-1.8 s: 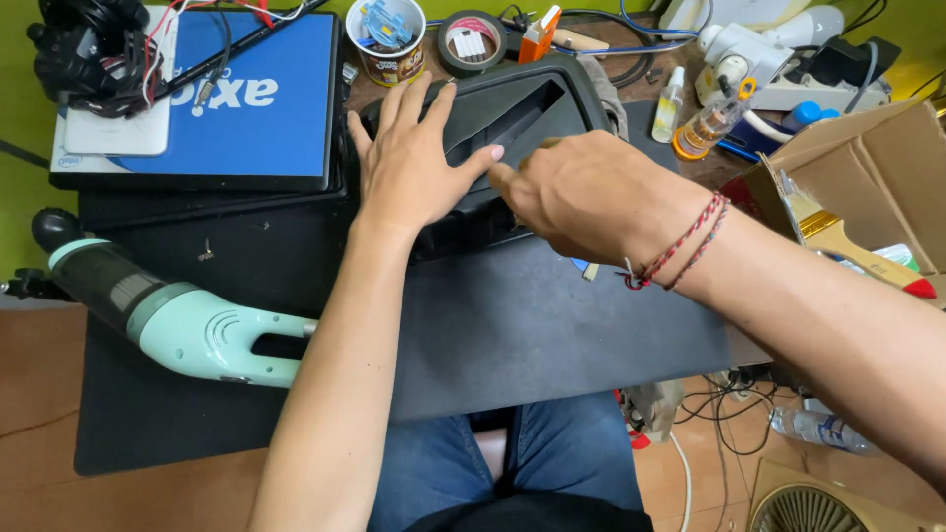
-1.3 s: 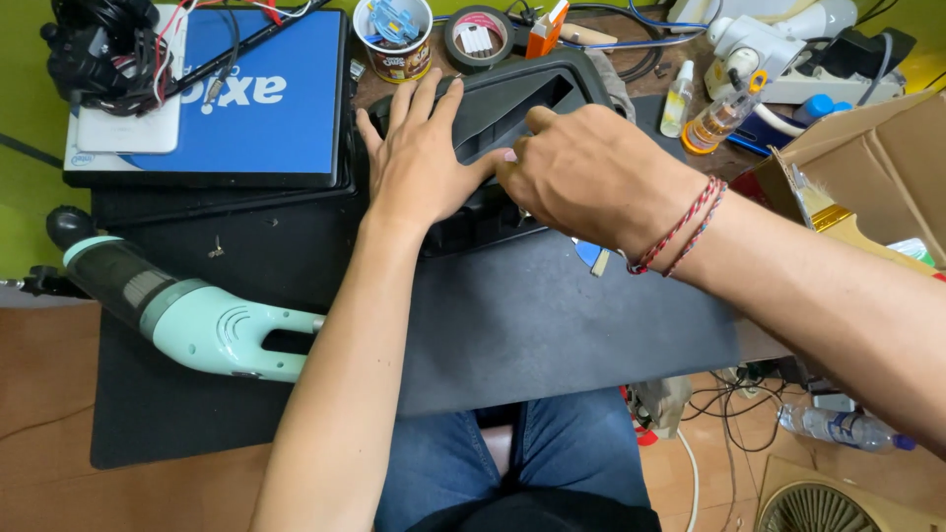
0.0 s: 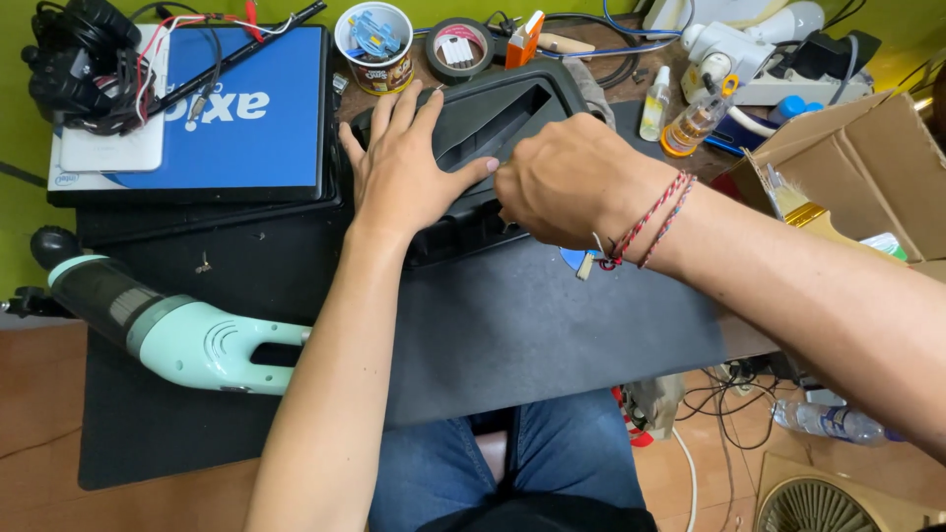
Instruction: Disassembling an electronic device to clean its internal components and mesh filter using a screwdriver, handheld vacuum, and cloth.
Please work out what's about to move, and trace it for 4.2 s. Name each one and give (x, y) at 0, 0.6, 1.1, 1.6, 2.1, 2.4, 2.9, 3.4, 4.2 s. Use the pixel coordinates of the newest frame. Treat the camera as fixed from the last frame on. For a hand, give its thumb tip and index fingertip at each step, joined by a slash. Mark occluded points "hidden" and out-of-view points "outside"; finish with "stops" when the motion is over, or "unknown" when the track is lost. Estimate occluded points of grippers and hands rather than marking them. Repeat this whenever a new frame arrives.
right hand: (503, 207)/(525, 188) (526, 208)/(499, 209) (502, 194)/(517, 210) (483, 197)/(503, 190) (480, 183)/(516, 189) (484, 181)/(501, 198) (494, 174)/(512, 173) (498, 187)/(537, 195) (523, 191)/(524, 193)

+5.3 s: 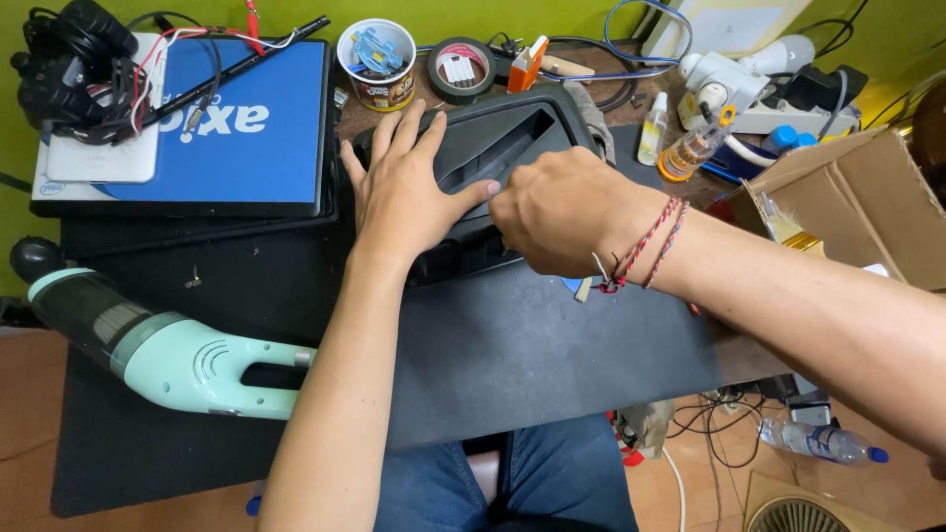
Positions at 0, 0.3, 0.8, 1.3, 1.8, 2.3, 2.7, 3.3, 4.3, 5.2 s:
black portable speaker: (473, 171) (473, 171) (487, 178) (487, 186) (479, 218) (482, 230) (475, 226) (496, 215) (475, 202) (478, 192)
yellow and clear screwdriver: hidden hidden (645, 86) (625, 143) (589, 159) (570, 172) (568, 161) (624, 241) (626, 162) (666, 166)
left hand: (496, 187)/(440, 119) (495, 188)/(441, 117) (405, 178)/(354, 153) (413, 212)/(346, 201) (424, 287)/(377, 280) (428, 355)/(396, 320) (494, 370)/(478, 327) (358, 198)/(347, 168) (296, 283)/(352, 251) (343, 269)/(340, 244)
right hand: (512, 217)/(535, 233) (519, 221)/(543, 234) (655, 117)/(633, 168) (591, 172)/(598, 199) (553, 204)/(576, 216) (536, 233)/(568, 228) (553, 208)/(588, 211) (557, 318)/(609, 273) (564, 232)/(597, 210) (667, 204)/(636, 202)

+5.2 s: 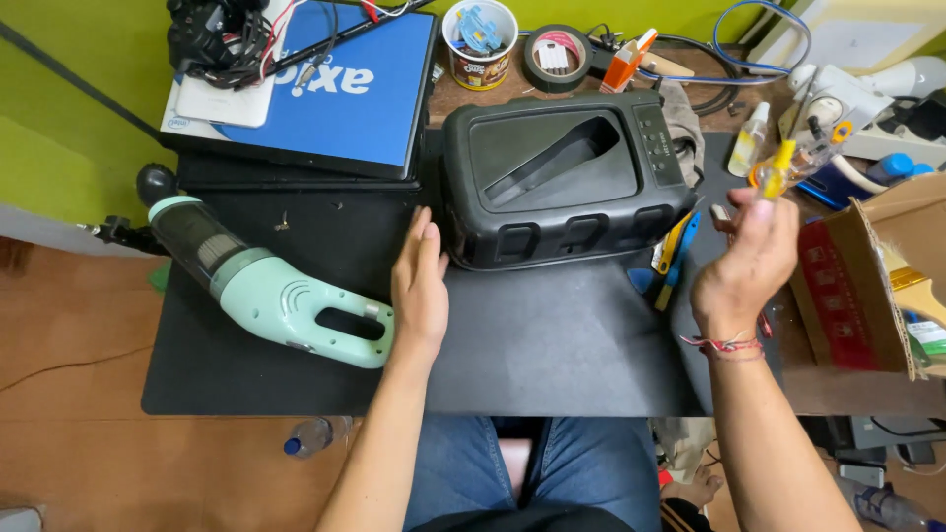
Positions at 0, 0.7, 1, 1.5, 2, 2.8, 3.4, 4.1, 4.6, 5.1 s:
yellow and clear screwdriver: (776, 171) (486, 290) (487, 289) (543, 306) (575, 299) (571, 307) (573, 307) (578, 321) (575, 331) (572, 312)
small dark screw: (337, 211) (337, 211) (381, 235) (475, 286) (487, 287) (505, 289) (505, 295) (516, 321) (509, 309) (502, 298)
left hand: (430, 230)/(425, 208) (325, 210)/(328, 197) (335, 210)/(333, 205) (469, 292)/(478, 284) (497, 294)/(499, 280) (503, 290)/(507, 281) (508, 294)/(508, 280) (517, 325)/(513, 306) (551, 323)/(533, 308) (498, 298)/(505, 282)
right hand: (772, 209)/(733, 206) (503, 304)/(506, 297) (502, 306)/(505, 301) (555, 313)/(560, 317) (589, 307)/(590, 318) (583, 313)/(589, 313) (581, 312)/(588, 309) (589, 322)/(591, 321) (589, 336)/(584, 334) (586, 319)/(584, 323)

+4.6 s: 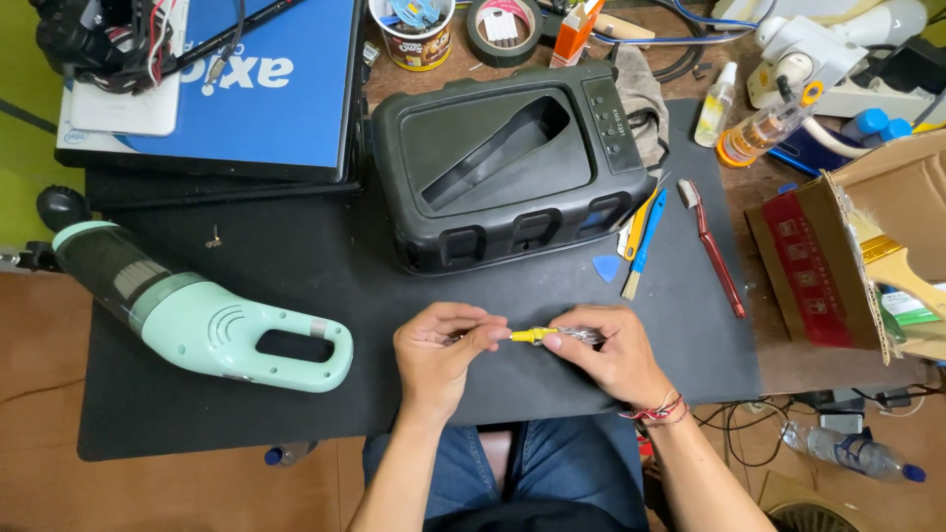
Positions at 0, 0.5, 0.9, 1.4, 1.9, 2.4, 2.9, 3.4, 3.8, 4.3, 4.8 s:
yellow and clear screwdriver: (532, 335) (528, 316) (520, 324) (504, 320) (448, 279) (640, 258) (686, 207) (691, 221) (687, 229) (687, 240) (715, 251)
small dark screw: (462, 316) (454, 304) (457, 311) (438, 302) (363, 283) (575, 196) (723, 136) (728, 147) (718, 170) (716, 188) (727, 210)
left hand: (505, 330)/(486, 315) (446, 307)/(454, 288) (445, 307)/(454, 301) (424, 317)/(424, 284) (378, 276)/(379, 255) (353, 248)/(358, 219) (405, 255)/(377, 209) (447, 268)/(389, 215) (443, 269)/(381, 216) (440, 262)/(381, 216) (423, 256)/(360, 226)
right hand: (547, 340)/(542, 337) (543, 322)/(541, 325) (533, 327)/(524, 321) (521, 326)/(511, 323) (454, 293)/(465, 272) (663, 249)/(668, 296) (709, 217)/(661, 250) (718, 230)/(668, 263) (710, 238)/(661, 269) (708, 245)/(660, 275) (741, 248)/(699, 285)

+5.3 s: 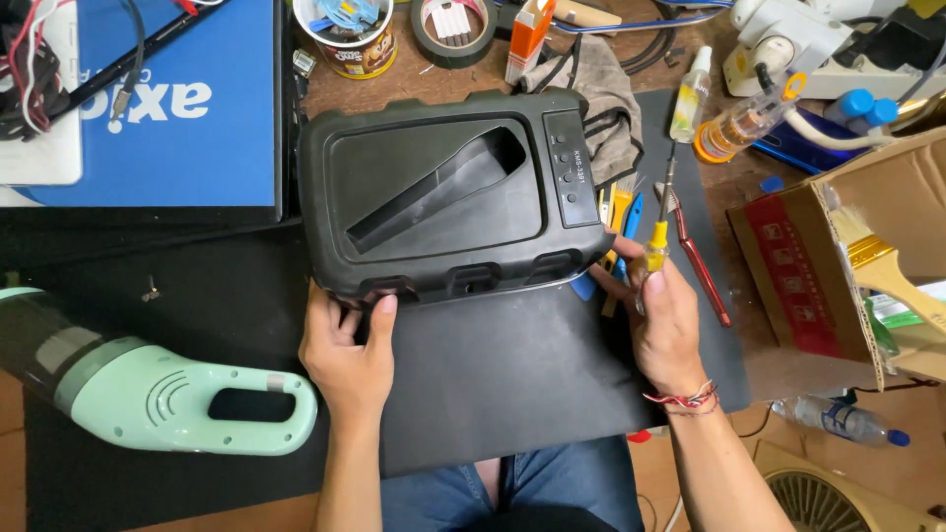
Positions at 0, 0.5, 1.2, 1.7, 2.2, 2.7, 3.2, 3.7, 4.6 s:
black portable speaker: (455, 195) (451, 193) (405, 233) (405, 233) (405, 233) (413, 225) stops
yellow and clear screwdriver: (658, 242) (660, 275) (531, 300) (437, 320) hidden hidden hidden hidden hidden
small dark screw: (673, 152) (651, 221) (460, 307) hidden hidden hidden hidden hidden hidden
left hand: (390, 298)/(329, 271) (393, 295)/(307, 261) (468, 327)/(476, 305) (453, 337)/(477, 306) (391, 348)/(336, 344) (419, 313)/(281, 254) (421, 311)/(289, 254) (421, 313)/(291, 256) (425, 314)/(290, 263)
right hand: (655, 269)/(619, 240) (684, 288)/(625, 292) (527, 316)/(606, 308) (467, 310)/(487, 318) (430, 293)/(465, 286) (434, 285)/(498, 295) (441, 293)/(470, 279) (458, 272)/(487, 289) (447, 286)/(486, 298)

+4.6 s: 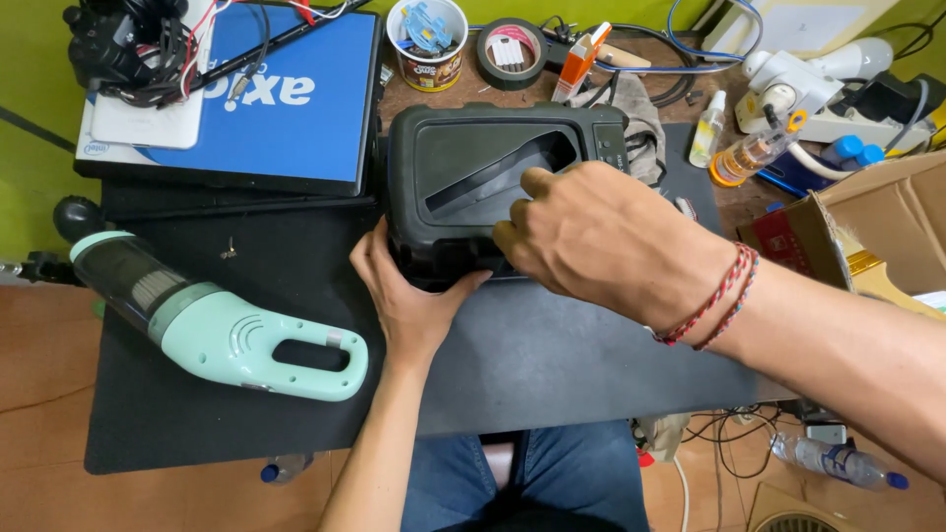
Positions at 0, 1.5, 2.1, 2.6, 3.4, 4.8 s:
right hand: (521, 236)/(552, 249) (536, 252)/(557, 270) (539, 249)/(562, 259) (535, 240)/(551, 250) (536, 228)/(576, 251) (535, 235)/(554, 248)

